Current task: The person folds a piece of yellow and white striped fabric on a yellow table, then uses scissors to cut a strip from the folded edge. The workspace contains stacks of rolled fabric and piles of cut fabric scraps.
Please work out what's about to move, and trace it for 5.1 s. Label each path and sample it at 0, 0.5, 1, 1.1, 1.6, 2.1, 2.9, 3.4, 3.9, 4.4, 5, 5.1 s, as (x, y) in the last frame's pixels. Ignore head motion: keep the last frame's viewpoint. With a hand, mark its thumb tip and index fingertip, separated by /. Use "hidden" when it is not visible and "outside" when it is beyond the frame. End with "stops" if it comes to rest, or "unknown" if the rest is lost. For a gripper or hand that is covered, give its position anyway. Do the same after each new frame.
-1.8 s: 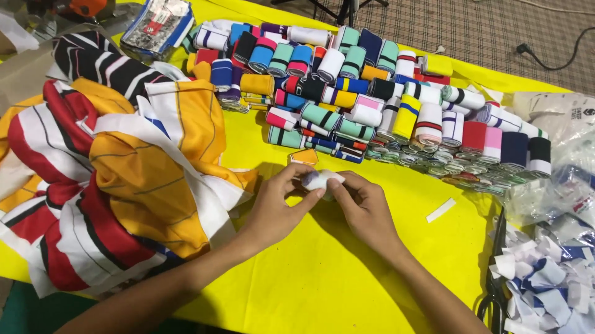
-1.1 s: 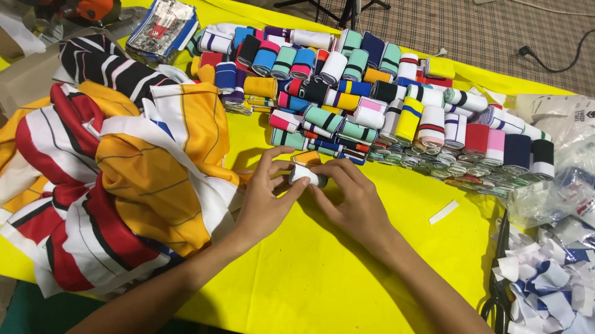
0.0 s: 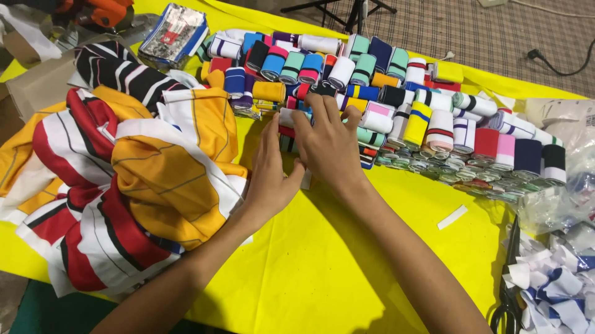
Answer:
long yellow and white fabric piece: (208, 125) (208, 125) (197, 116) (189, 117) (226, 131) (344, 208) (402, 249) (369, 241) (378, 212) (390, 211) (348, 221) (341, 207)
large yellow pinstriped cloth with white border: (172, 184) (172, 184) (130, 179) (121, 180) (109, 188) (126, 188) (165, 199) stops
left hand: (301, 161)/(280, 115) (297, 170)/(283, 115) (210, 190)/(178, 157) (204, 190)/(173, 157) (212, 177)/(189, 138) (243, 195)/(217, 157) (245, 207)/(240, 184) (309, 215)/(315, 208) (325, 178)/(318, 168) (393, 254)/(395, 261) (296, 176)/(292, 151) (282, 166)/(276, 134)
right hand: (301, 126)/(296, 116) (298, 127)/(294, 118) (173, 144)/(189, 124) (173, 137)/(194, 110) (249, 100)/(231, 99) (399, 125)/(372, 137) (516, 235)/(497, 234) (383, 239)/(386, 214) (375, 214)/(383, 201) (403, 182)/(403, 166) (376, 273)/(363, 235) (379, 260)/(365, 261)

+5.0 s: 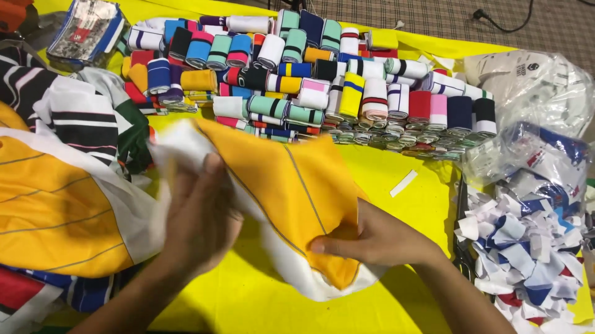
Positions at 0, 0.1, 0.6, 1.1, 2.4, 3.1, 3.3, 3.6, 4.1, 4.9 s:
long yellow and white fabric piece: (284, 199) (271, 187) (291, 212) (284, 205) (297, 204) (292, 187) (289, 192) (297, 201) (298, 205) (319, 217)
large black scissors: (461, 227) (461, 227) (461, 227) (461, 227) (461, 227) (461, 227) (461, 227) (461, 227) (461, 227) (452, 237)
left hand: (217, 161)/(213, 137) (195, 153)/(184, 120) (239, 214)/(203, 164) (289, 302)/(265, 294) (303, 251)/(284, 192) (325, 222)/(346, 209) (349, 226)/(358, 212) (367, 239)/(388, 233) (378, 238)/(389, 229) (430, 257)/(431, 235)
right hand: (316, 247)/(307, 211) (319, 233)/(310, 237) (347, 213)/(319, 215) (342, 193)/(345, 188) (338, 220)/(313, 191) (356, 192)/(350, 181) (397, 208)/(397, 201) (456, 278)/(460, 267) (462, 282)/(475, 275) (459, 278)/(466, 272)

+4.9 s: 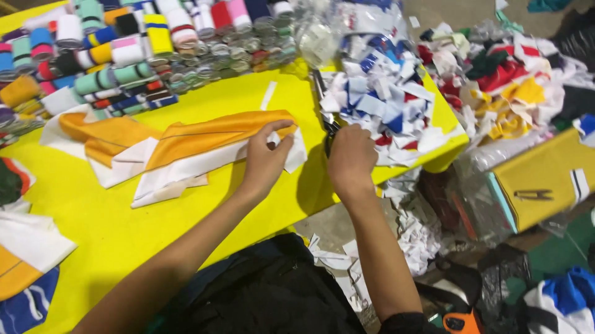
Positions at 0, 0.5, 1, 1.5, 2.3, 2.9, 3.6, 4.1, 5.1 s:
long yellow and white fabric piece: (186, 150) (194, 150) (177, 152) (169, 152) (110, 136) (112, 138) (128, 138) (139, 136) (135, 134)
large black scissors: (327, 119) (320, 117) (326, 114) (271, 135) (123, 105) (164, 127) (200, 81) (216, 83) (196, 65)
left hand: (293, 136)/(293, 120) (309, 136)/(304, 120) (258, 129)/(262, 118) (258, 133)/(271, 142) (154, 120)/(183, 114) (168, 126)/(191, 121) (154, 145)/(140, 114) (163, 143)/(164, 123) (176, 144)/(169, 134)
right hand: (347, 147)/(351, 140) (320, 149)/(333, 133) (314, 136)/(328, 123) (256, 155)/(276, 150) (217, 119)/(207, 126) (208, 187)/(215, 180) (227, 134)/(202, 130) (198, 142)/(210, 137) (182, 125)/(192, 120)

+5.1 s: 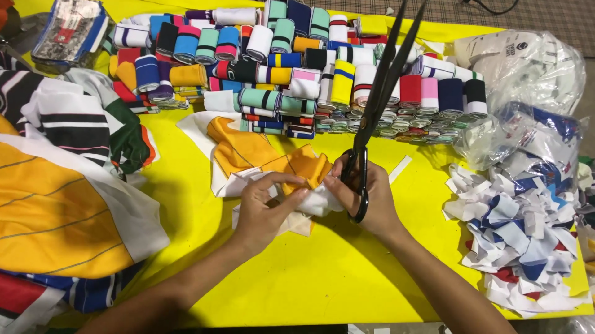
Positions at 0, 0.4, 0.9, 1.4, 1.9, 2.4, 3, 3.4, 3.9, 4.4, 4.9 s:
long yellow and white fabric piece: (274, 167) (278, 169) (276, 170) (273, 167) (279, 169) (275, 168) (262, 169) (260, 161) (256, 155) (259, 164) (256, 164)
large black scissors: (365, 130) (377, 127) (366, 130) (365, 129) (384, 125) (373, 133) (350, 164) (347, 198) (343, 210) stops
left hand: (307, 194)/(303, 180) (304, 195)/(308, 162) (299, 197)/(320, 184) (304, 192)/(314, 173) (320, 231)/(333, 186) (311, 202)/(313, 175) (280, 180)/(269, 143) (256, 165)/(238, 128) (256, 160)/(235, 124) (274, 173)/(257, 139) (274, 171)/(254, 138)
right hand: (323, 179)/(330, 175) (333, 174)/(339, 169) (328, 175)/(333, 169) (326, 175)/(331, 169) (339, 170)/(346, 168) (331, 173)/(337, 167) (357, 199)/(352, 210) (387, 245)/(368, 250) (388, 248)/(379, 262) (369, 248)/(373, 252) (362, 251)/(370, 252)

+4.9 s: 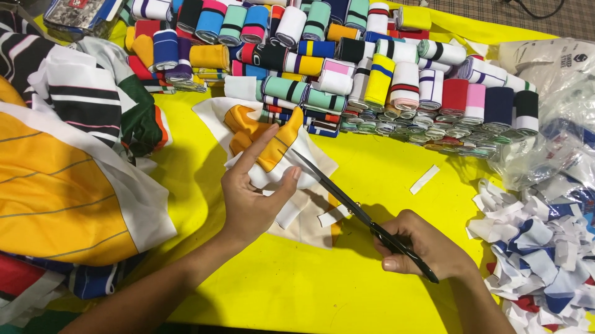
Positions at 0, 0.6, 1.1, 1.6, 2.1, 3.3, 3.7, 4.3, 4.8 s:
long yellow and white fabric piece: (278, 158) (277, 158) (276, 157) (277, 158) (277, 159) (279, 154) (288, 131) (299, 115) (301, 124)
large black scissors: (363, 215) (361, 214) (359, 213) (360, 213) (358, 213) (348, 204) (335, 177) (338, 168) (340, 180)
left hand: (297, 167)/(278, 129) (296, 167)/(276, 128) (296, 167)/(276, 127) (297, 171)/(279, 129) (300, 173)/(280, 131) (301, 167)/(280, 122) (301, 127)/(284, 70) (312, 119)/(308, 54) (314, 129)/(306, 68)
right hand: (384, 263)/(388, 262) (375, 259)/(394, 259) (372, 256)/(391, 259) (374, 258)/(392, 258) (373, 261)/(386, 260) (366, 259)/(382, 257) (338, 226)/(358, 232) (335, 219)/(348, 228) (338, 230)/(356, 237)

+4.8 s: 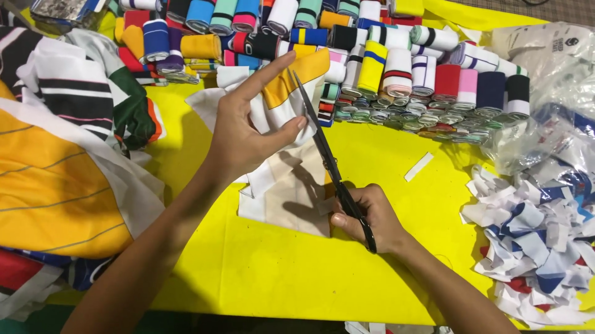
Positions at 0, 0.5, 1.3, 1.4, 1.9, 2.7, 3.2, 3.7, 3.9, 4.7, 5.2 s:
left hand: (303, 118)/(293, 56) (304, 120)/(296, 57) (309, 127)/(295, 54) (309, 128)/(297, 56) (310, 129)/(296, 54) (316, 135)/(296, 52) (316, 137)/(293, 50) (288, 97)/(272, 46) (287, 95)/(274, 55) (303, 114)/(292, 67) (306, 116)/(294, 66)
right hand: (330, 218)/(349, 225) (328, 215)/(353, 225) (334, 223)/(349, 227) (333, 222)/(346, 228) (330, 220)/(348, 228) (330, 215)/(352, 227) (332, 221)/(346, 227) (336, 222)/(343, 226) (337, 221)/(345, 225) (345, 225)/(344, 227) (336, 222)/(341, 227)

